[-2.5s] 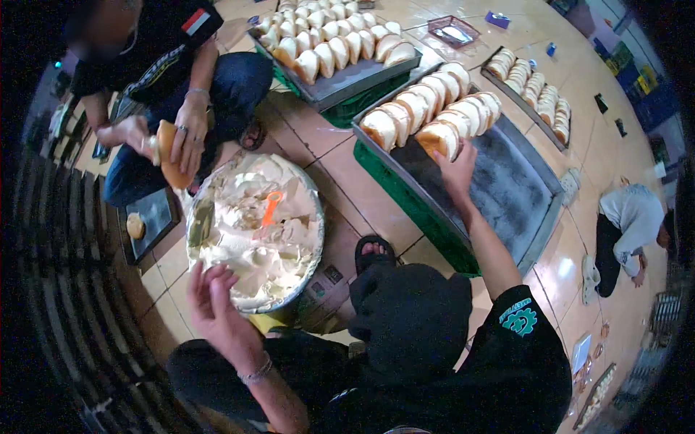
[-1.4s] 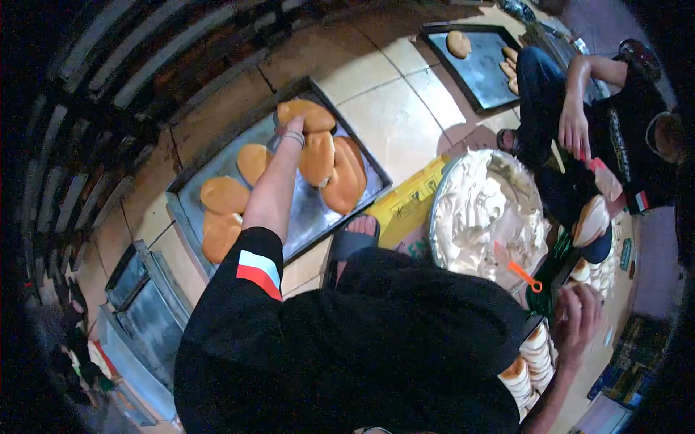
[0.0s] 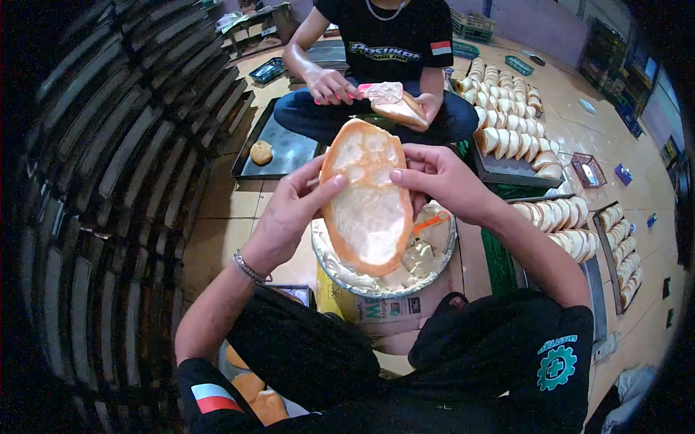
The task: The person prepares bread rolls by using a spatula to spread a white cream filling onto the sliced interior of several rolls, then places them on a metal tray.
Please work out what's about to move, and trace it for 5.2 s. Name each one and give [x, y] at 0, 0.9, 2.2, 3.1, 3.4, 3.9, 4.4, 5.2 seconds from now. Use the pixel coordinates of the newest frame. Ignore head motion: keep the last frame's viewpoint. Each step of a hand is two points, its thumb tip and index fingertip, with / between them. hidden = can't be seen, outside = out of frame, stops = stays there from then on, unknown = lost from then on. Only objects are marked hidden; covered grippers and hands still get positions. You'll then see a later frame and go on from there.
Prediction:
split golden bread roll: [366, 196] [383, 222] [378, 219] [377, 183] [379, 203] [359, 181] [356, 219] [355, 224]
left hand: [344, 181]/[346, 162] [351, 198]/[363, 191] [364, 210]/[370, 200] [374, 201]/[373, 183] [377, 216]/[375, 190] [351, 208]/[348, 192] [352, 229]/[347, 219] [324, 229]/[335, 226]
right hand: [394, 171]/[382, 158] [413, 207]/[392, 189] [422, 224]/[378, 220] [392, 199]/[388, 182] [399, 200]/[395, 173] [375, 196]/[379, 170] [373, 221]/[373, 195] [368, 225]/[366, 205]

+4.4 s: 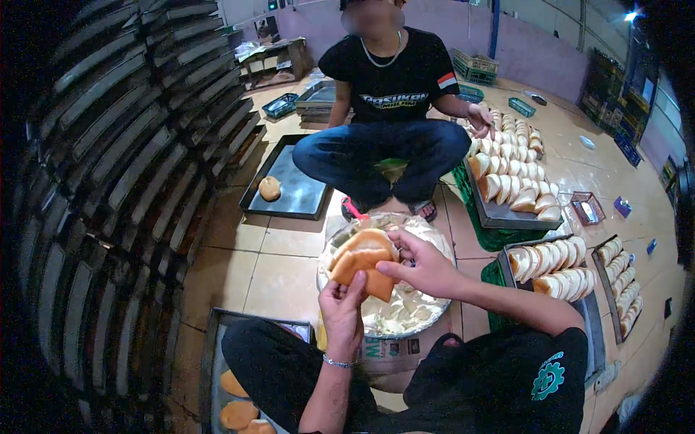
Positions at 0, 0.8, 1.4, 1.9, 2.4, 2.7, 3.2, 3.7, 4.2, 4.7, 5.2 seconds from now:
split golden bread roll: [365, 264] [363, 269] [373, 267] [325, 264] [311, 265] [325, 266] [314, 264] [322, 267] stops
orange-handled spatula: hidden hidden hidden [416, 277] [449, 295] [473, 312] [454, 310] [456, 276] [438, 302] [415, 317] [425, 301]
left hand: [360, 274]/[356, 263] [334, 271]/[344, 269] [375, 282]/[370, 268] [305, 272]/[314, 263] [296, 273]/[300, 262] [308, 275]/[309, 263] [296, 271]/[302, 262] [302, 270]/[307, 261] [295, 274]/[301, 264] stops
right hand: [381, 267]/[381, 243] [375, 270]/[374, 251] [393, 244]/[388, 250] [431, 281]/[434, 268] [459, 297]/[459, 294] [489, 316]/[485, 307] [477, 317]/[466, 308] [469, 267]/[466, 263] [449, 297]/[447, 295] [421, 314]/[424, 315] [433, 298]/[433, 302]

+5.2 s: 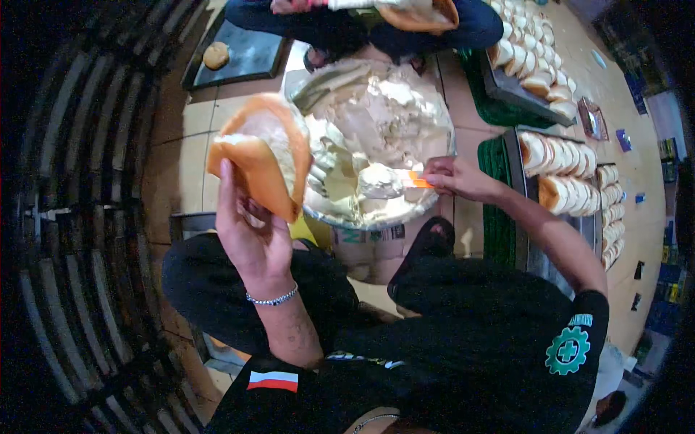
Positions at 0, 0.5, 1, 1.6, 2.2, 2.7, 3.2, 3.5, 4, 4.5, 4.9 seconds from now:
split golden bread roll: [262, 154] [346, 159] [330, 163] [339, 162] [294, 153] [328, 145] [329, 145] [306, 145] [345, 161] [342, 169] [354, 175]
orange-handled spatula: [416, 179] [448, 120] [444, 133] [448, 86] [392, 200] [402, 143] [401, 163] [388, 206] [443, 103] [443, 137] [445, 117]
left hand: [220, 169]/[237, 148] [304, 155]/[330, 137] [291, 160]/[322, 129] [328, 168]/[330, 144] [280, 150]/[295, 135] [356, 152]/[300, 119] [346, 149]/[307, 114] [328, 149]/[285, 118] [339, 168]/[331, 137] [311, 167]/[336, 134] [339, 169]/[349, 142]
right hand: [429, 179]/[427, 183] [462, 137]/[461, 125] [474, 139]/[464, 133] [486, 100]/[470, 80] [441, 214]/[414, 187] [419, 165]/[402, 154] [420, 194]/[406, 166] [434, 235]/[408, 203] [457, 125]/[450, 105] [481, 141]/[457, 125] [483, 119]/[457, 103]

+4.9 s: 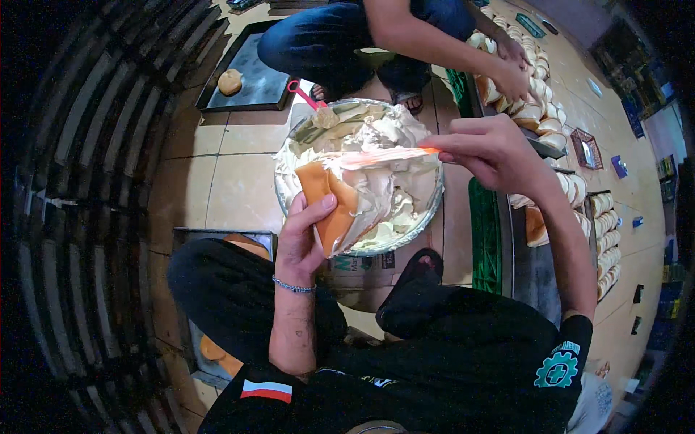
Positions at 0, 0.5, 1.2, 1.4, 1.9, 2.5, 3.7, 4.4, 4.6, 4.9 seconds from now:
split golden bread roll: [341, 203] [311, 179] [325, 176] [324, 176] [316, 173] [342, 179] [352, 202] [310, 182] [324, 186] [338, 193]
orange-handled spatula: [418, 152] [382, 211] [398, 177] [392, 189] [407, 192] [429, 142] [431, 146] [378, 251] [434, 183] [417, 183]
left hand: [328, 196]/[338, 174] [290, 175]/[308, 161] [351, 184]/[310, 146] [348, 182]/[312, 147] [340, 181]/[300, 158] [329, 184]/[316, 164] [338, 201]/[344, 177] [283, 174]/[302, 159] [294, 176]/[314, 161] [308, 177]/[333, 164]
right hand: [453, 153]/[427, 139] [418, 226]/[393, 204] [409, 197]/[395, 191] [405, 218]/[397, 196] [421, 222]/[408, 196] [422, 163]/[423, 162] [462, 154]/[443, 136] [421, 250]/[394, 235] [441, 204]/[435, 185] [427, 198]/[421, 181]

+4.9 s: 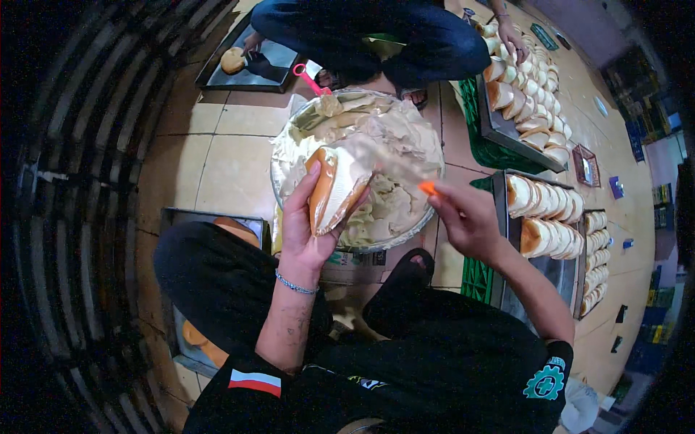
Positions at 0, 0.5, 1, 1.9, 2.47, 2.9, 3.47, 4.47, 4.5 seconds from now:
split golden bread roll: [338, 187] [330, 172] [347, 176] [334, 182] [339, 193] [339, 182] [292, 177] [306, 199] [313, 200]
orange-handled spatula: [421, 184] [429, 213] [445, 196] [441, 181] [387, 175] [389, 172] [416, 202] [439, 182] [448, 173]
left hand: [307, 167]/[334, 155] [332, 178]/[323, 158] [371, 191]/[337, 149] [360, 187]/[303, 160] [368, 198]/[298, 169] [368, 192]/[316, 155] [257, 171]/[274, 156] [276, 185]/[292, 170] [285, 187]/[301, 171]
right hand: [430, 201]/[427, 184] [443, 234]/[438, 216] [454, 226]/[447, 213] [397, 219]/[409, 206] [341, 222]/[369, 204] [353, 214]/[375, 200] [434, 204]/[437, 199] [441, 191]/[437, 190] [451, 187]/[445, 184]

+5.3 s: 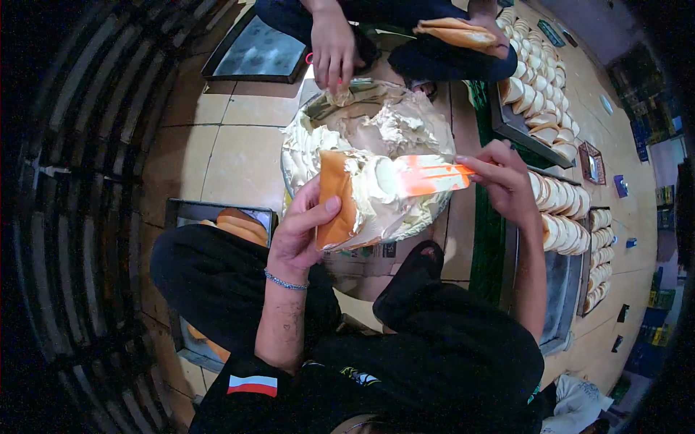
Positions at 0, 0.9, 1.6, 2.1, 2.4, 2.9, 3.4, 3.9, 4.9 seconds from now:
split golden bread roll: [358, 200] [344, 175] [318, 169] [330, 175] [325, 174] [315, 163] [351, 189] [341, 174] [333, 171]
orange-handled spatula: [451, 175] [409, 192] [411, 201] [399, 176] [391, 200] [428, 222] [434, 161] [436, 188] [401, 221]
left hand: [333, 200]/[347, 169] [370, 189]/[332, 136] [342, 172]/[302, 139] [361, 178]/[309, 140] [354, 175]/[306, 139] [336, 170]/[308, 148] [334, 183]/[349, 160] [326, 166]/[341, 151] [323, 162]/[330, 153]
right hand: [475, 174]/[459, 159] [420, 221]/[417, 201] [423, 229]/[415, 206] [416, 204]/[412, 183] [409, 231]/[404, 204] [442, 232]/[432, 210] [459, 176]/[451, 159] [456, 201]/[445, 182] [438, 223]/[420, 209]

